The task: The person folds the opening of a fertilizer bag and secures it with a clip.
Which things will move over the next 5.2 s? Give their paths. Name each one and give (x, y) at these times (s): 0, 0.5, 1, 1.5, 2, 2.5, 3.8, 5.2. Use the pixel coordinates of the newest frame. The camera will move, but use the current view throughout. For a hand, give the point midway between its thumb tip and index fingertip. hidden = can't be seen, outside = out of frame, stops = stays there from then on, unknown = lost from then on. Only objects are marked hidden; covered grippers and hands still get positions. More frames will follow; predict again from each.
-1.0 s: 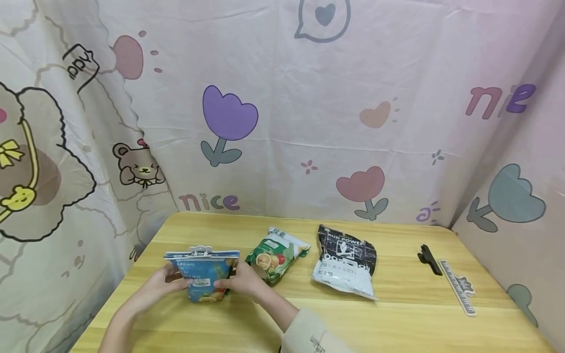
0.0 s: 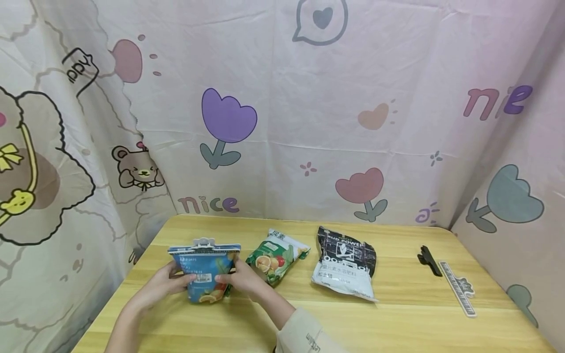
blue fertilizer bag with piano-key clip: (207, 276) (206, 270) (208, 264) (210, 259) (210, 259) (210, 262) (211, 266) hidden
right hand: (210, 270) (218, 262) (214, 268) (217, 267) (212, 269) (208, 275) (210, 272) (226, 259)

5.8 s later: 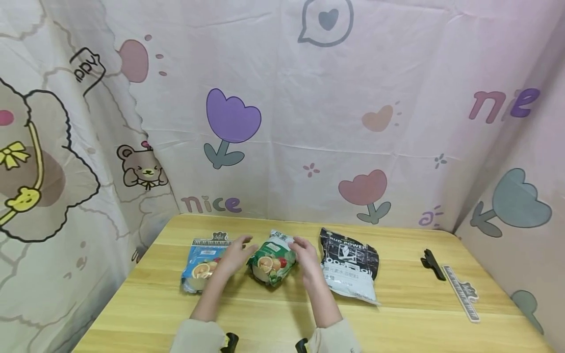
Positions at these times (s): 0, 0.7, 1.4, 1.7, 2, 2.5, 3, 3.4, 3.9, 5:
left hand: (247, 243) (254, 251) (257, 257) (258, 256) (258, 257) (258, 258) (259, 260) (260, 263) (259, 263) (262, 258)
right hand: (285, 243) (288, 256) (283, 256) (283, 256) (284, 255) (283, 255) (291, 251) (293, 247) (292, 243) (291, 238)

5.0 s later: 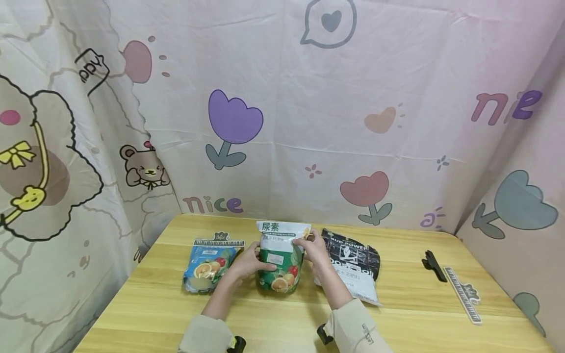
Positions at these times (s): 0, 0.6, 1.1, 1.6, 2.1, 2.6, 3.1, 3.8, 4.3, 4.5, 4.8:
left hand: (264, 258) (266, 257) (263, 238) (260, 232) (261, 233) (263, 238) (269, 235) (278, 240) (277, 238) (280, 239) (285, 240)
right hand: (292, 239) (296, 234) (298, 227) (297, 231) (299, 231) (302, 234) (297, 236) (293, 242) (293, 242) (290, 242) (286, 240)

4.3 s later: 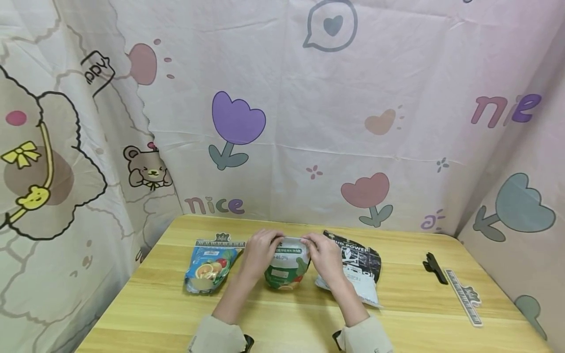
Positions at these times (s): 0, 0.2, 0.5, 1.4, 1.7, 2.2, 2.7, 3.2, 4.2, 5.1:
left hand: (279, 239) (282, 240) (286, 240) (272, 244) (268, 245) (268, 247) (271, 249) (284, 253) (285, 247) (274, 244)
right hand: (295, 243) (292, 243) (287, 241) (297, 245) (297, 245) (297, 248) (298, 252) (288, 252) (290, 249) (296, 244)

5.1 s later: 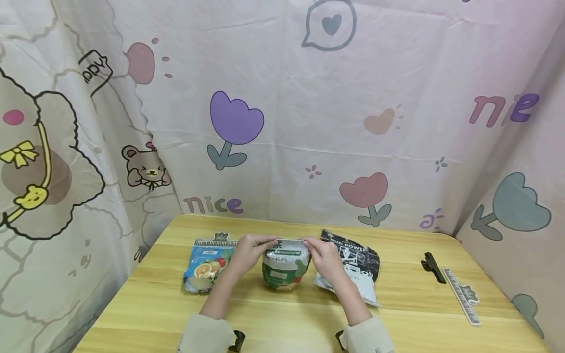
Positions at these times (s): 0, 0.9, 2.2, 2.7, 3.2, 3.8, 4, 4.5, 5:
right hand: (295, 243) (290, 252) (298, 248) (306, 246) (347, 234) (405, 237) (415, 248) (426, 259) unknown

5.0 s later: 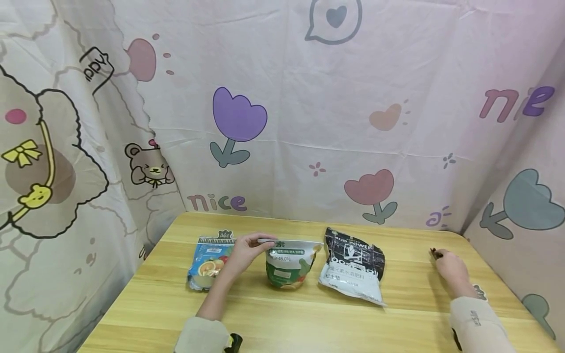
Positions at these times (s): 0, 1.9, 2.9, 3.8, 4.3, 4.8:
black bag clip: hidden hidden (435, 269) (422, 244) (390, 228) (362, 226)

